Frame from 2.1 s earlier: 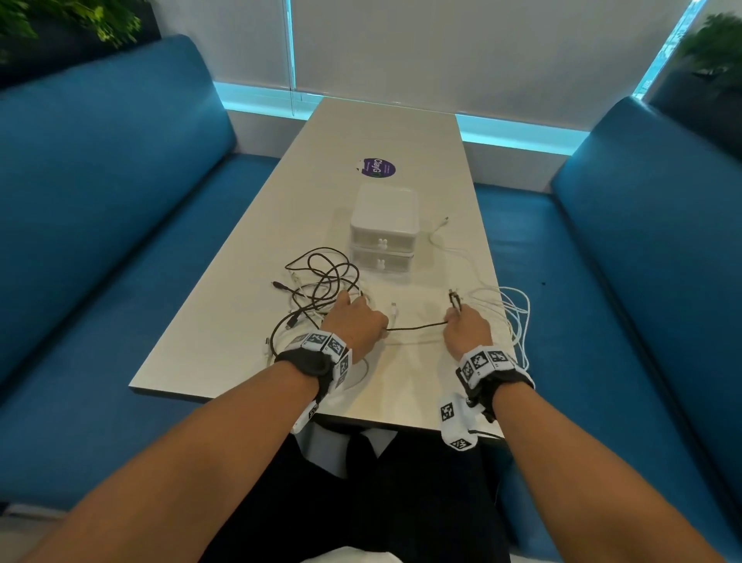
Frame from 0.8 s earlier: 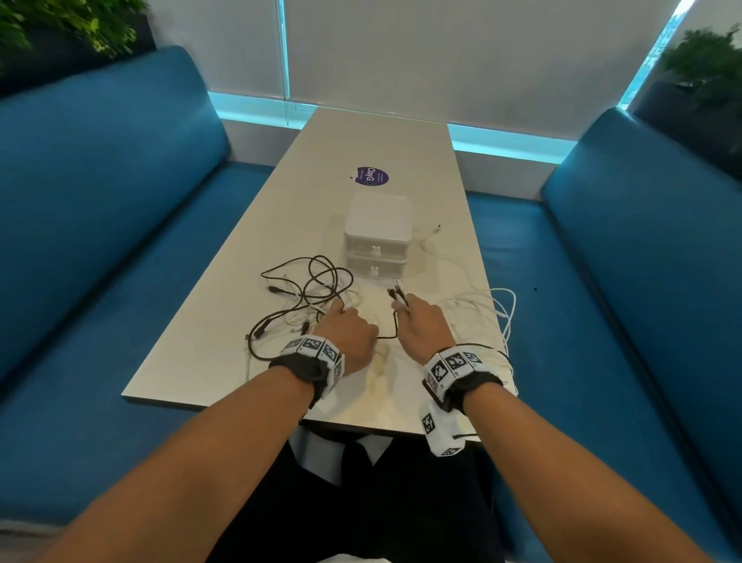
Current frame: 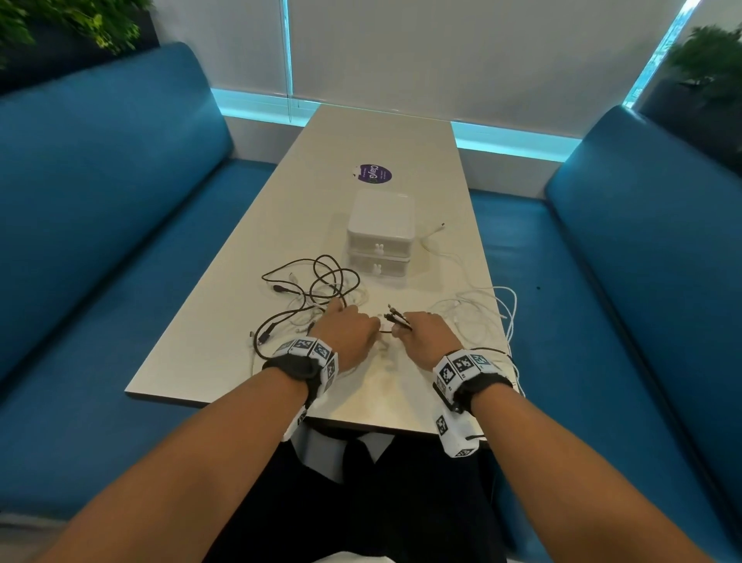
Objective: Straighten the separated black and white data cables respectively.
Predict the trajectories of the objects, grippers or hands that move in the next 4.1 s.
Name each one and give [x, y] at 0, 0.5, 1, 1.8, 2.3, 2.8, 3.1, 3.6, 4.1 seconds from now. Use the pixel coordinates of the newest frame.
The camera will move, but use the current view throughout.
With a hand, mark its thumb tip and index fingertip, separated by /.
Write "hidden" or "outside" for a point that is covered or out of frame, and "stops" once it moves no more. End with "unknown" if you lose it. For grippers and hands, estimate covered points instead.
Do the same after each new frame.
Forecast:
black data cable: [385, 332] [399, 326] [385, 330] [432, 310] [406, 328] [441, 282] [405, 331] [462, 302] [405, 320]
bunch of white cables: [496, 309] [504, 314] [500, 314] [499, 313] [515, 323] [501, 315] [515, 326] [501, 315] [511, 322]
left hand: [373, 328]/[363, 336] [364, 334]/[367, 337] [370, 330]/[368, 337] [373, 326]/[371, 334] [350, 327]/[356, 331] [370, 329]/[373, 330] [359, 325]/[357, 329] [373, 318]/[374, 329] [365, 319]/[362, 329]
right hand: [400, 327]/[398, 337] [426, 320]/[428, 327] [395, 328]/[396, 339] [391, 326]/[389, 336] [446, 317]/[447, 324] [392, 332]/[390, 343] [445, 332]/[442, 342] [394, 328]/[395, 331] [436, 322]/[438, 329]

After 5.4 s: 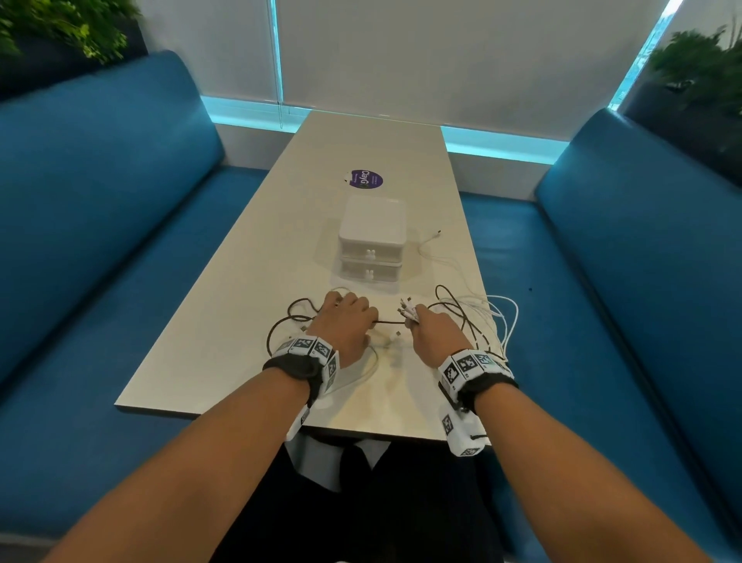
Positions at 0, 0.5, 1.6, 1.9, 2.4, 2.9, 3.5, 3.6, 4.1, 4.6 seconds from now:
black data cable: [445, 304] [505, 298] [445, 312] [449, 312] [448, 313] [449, 312] [456, 314] [450, 311] [431, 324] [429, 324]
bunch of white cables: [496, 322] [521, 332] [501, 375] [503, 375] [512, 385] [515, 385] [502, 367] [512, 375] [447, 317] [449, 312]
white data cable: hidden hidden [361, 317] [343, 296] [342, 302] [333, 308] [393, 347] [382, 343] [389, 365] [398, 353]
black data cable: [286, 319] [286, 319] [243, 332] [275, 319] [264, 321] stops
left hand: [366, 333]/[371, 322] [340, 318]/[337, 322] [348, 306]/[349, 308] [382, 319]/[369, 319] [372, 352]/[364, 351] [387, 337]/[382, 339] [375, 346]/[376, 350] [380, 346]/[380, 349] [350, 349]/[343, 344] [364, 331]/[348, 341]
right hand: [411, 320]/[417, 324] [479, 343]/[476, 342] [409, 324]/[394, 333] [408, 324]/[398, 329] [404, 331]/[400, 344] [395, 319]/[388, 333] [403, 297]/[396, 314] [380, 304]/[380, 321] [448, 331]/[450, 335] [451, 325]/[447, 327]

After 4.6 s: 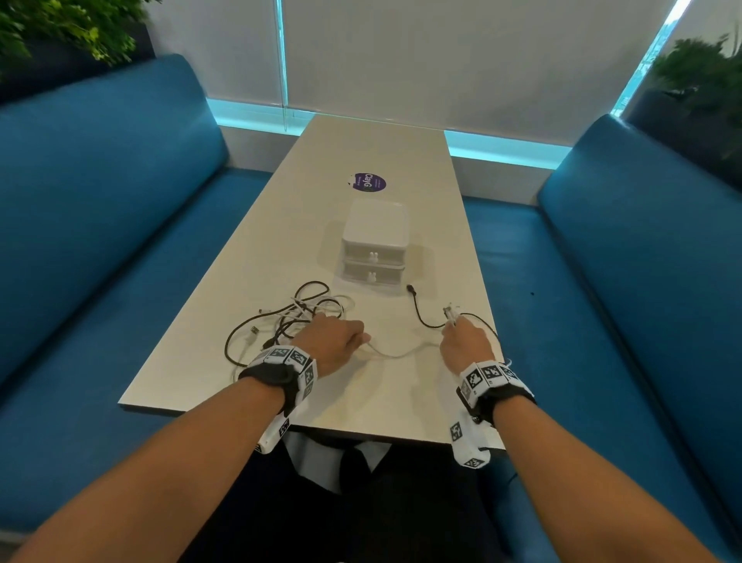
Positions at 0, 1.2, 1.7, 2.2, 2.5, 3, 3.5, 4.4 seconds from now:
black data cable: [431, 326] [466, 312] [467, 319] [467, 307] stops
bunch of white cables: [451, 315] [396, 317] [421, 325] [392, 327] [402, 323] [407, 314] [442, 322] [430, 317]
white data cable: [400, 355] [386, 327] [392, 335] [385, 330] [388, 331] [395, 329] [403, 326] [402, 326]
left hand: [367, 332]/[350, 343] [381, 328]/[375, 334] [358, 327]/[354, 336] [365, 334]/[378, 344] [376, 327]/[361, 329] [375, 327]/[370, 330] [353, 320]/[354, 322] [365, 324]/[363, 326]
right hand: [453, 328]/[449, 330] [395, 325]/[394, 337] [427, 333]/[424, 340] [395, 337]/[393, 343] [408, 331]/[407, 337] [408, 321]/[409, 327] [444, 329]/[442, 334] [435, 327]/[428, 331]

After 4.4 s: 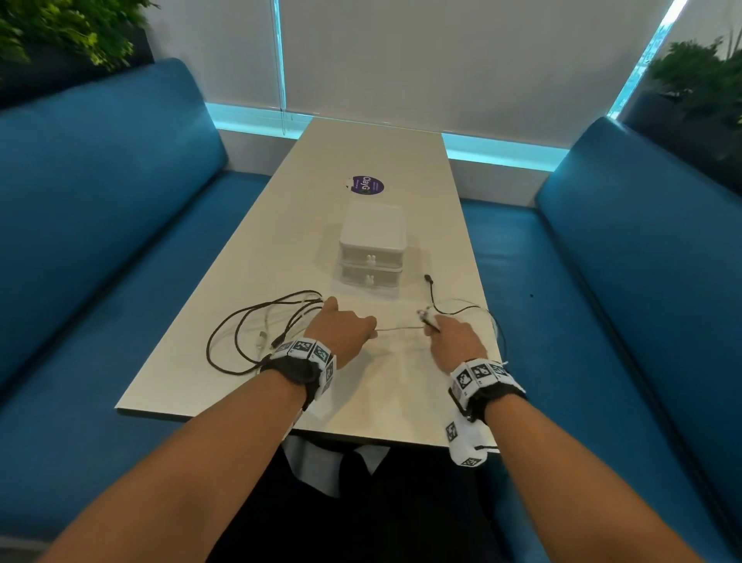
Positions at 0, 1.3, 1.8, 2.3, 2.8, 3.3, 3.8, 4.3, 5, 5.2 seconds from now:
bunch of white cables: [428, 319] [481, 324] [472, 319] [447, 312] [436, 311] [418, 309] [398, 316] [395, 318] [381, 326] [380, 324]
white data cable: [400, 329] [527, 337] [513, 333] hidden hidden hidden [441, 324] [441, 326] [433, 327] [434, 325]
white data cable: hidden [358, 348] [358, 348] [358, 348] [358, 348] [353, 336] [350, 332] [346, 330] [353, 339] [354, 342]
left hand: [363, 327]/[361, 329] [368, 328]/[370, 319] [325, 328]/[347, 311] [330, 325]/[349, 309] [322, 329]/[317, 315] [320, 314]/[323, 317] [331, 333]/[344, 320] [326, 319]/[344, 305] [329, 332]/[327, 341] [345, 337]/[339, 342]
right hand: [433, 329]/[426, 334] [497, 342]/[489, 340] [482, 338]/[478, 340] [455, 325]/[455, 315] [435, 320]/[428, 331] [421, 318]/[411, 328] [397, 326]/[386, 341] [396, 327]/[382, 339] [376, 330]/[364, 333] [375, 328]/[362, 331]

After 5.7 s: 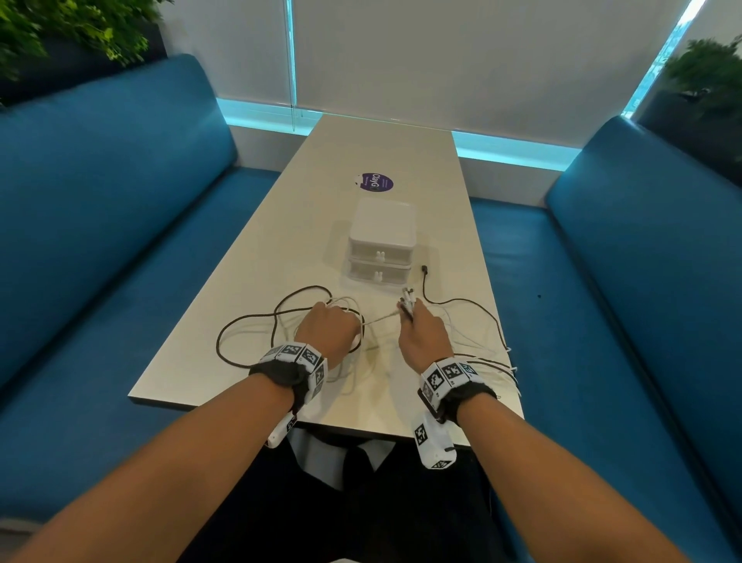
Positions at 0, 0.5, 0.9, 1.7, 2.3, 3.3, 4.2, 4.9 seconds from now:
bunch of white cables: [408, 302] [406, 308] [414, 306] [422, 304] [416, 287] [414, 302] [443, 306] [428, 322]
white data cable: [373, 322] [374, 343] [397, 309] [407, 338] [402, 348] [397, 332] [410, 324] [403, 331]
left hand: [343, 324]/[348, 334] [370, 340]/[367, 345] [396, 321]/[395, 315] [396, 337]/[390, 337] [389, 342]/[385, 339] [385, 326]/[371, 330] [360, 333]/[370, 335] [352, 333]/[373, 334]
right hand: [401, 311]/[402, 319] [398, 317]/[394, 331] [407, 314]/[403, 322] [419, 311]/[419, 325] [406, 293]/[402, 311] [411, 314]/[398, 319] [444, 315]/[450, 321] [426, 327]/[429, 334]

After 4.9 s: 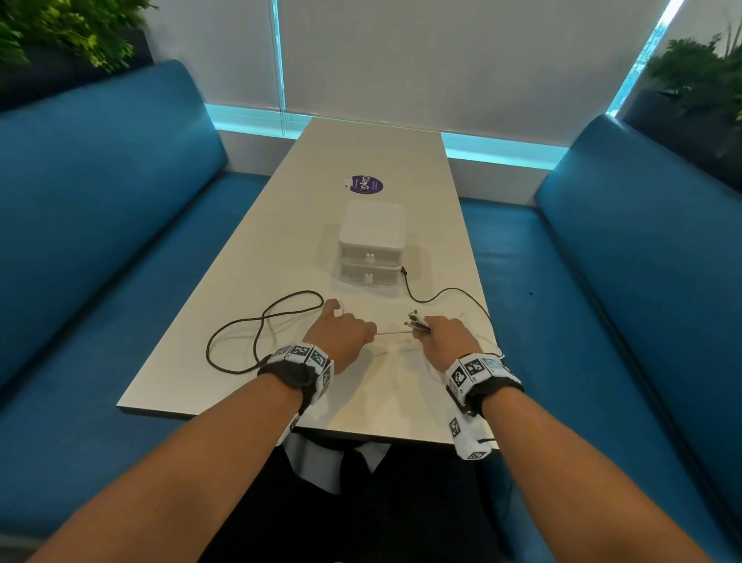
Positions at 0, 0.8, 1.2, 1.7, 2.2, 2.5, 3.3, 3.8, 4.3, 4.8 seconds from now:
bunch of white cables: [419, 323] [392, 324] [416, 330] [453, 331] [423, 318] [405, 323] [415, 320] [408, 331] [448, 318] [424, 320]
white data cable: [394, 332] [386, 331] [394, 338] [402, 347] [403, 337] [394, 331] [395, 328] [390, 339] [428, 340] [404, 338]
left hand: [342, 335]/[364, 337] [360, 340]/[369, 341] [352, 338]/[366, 337] [340, 336]/[343, 337] [379, 334]/[370, 332] [376, 338]/[375, 332] [383, 332]/[371, 338] [376, 336]/[373, 331] [341, 345]/[363, 316] [361, 341]/[369, 341]
right hand: [417, 328]/[420, 335] [394, 334]/[394, 336] [416, 334]/[420, 339] [463, 342]/[460, 345] [422, 324]/[424, 330] [397, 331]/[402, 338] [411, 327]/[412, 333] [408, 338]/[412, 341] [450, 326]/[451, 333] [426, 332]/[414, 339]

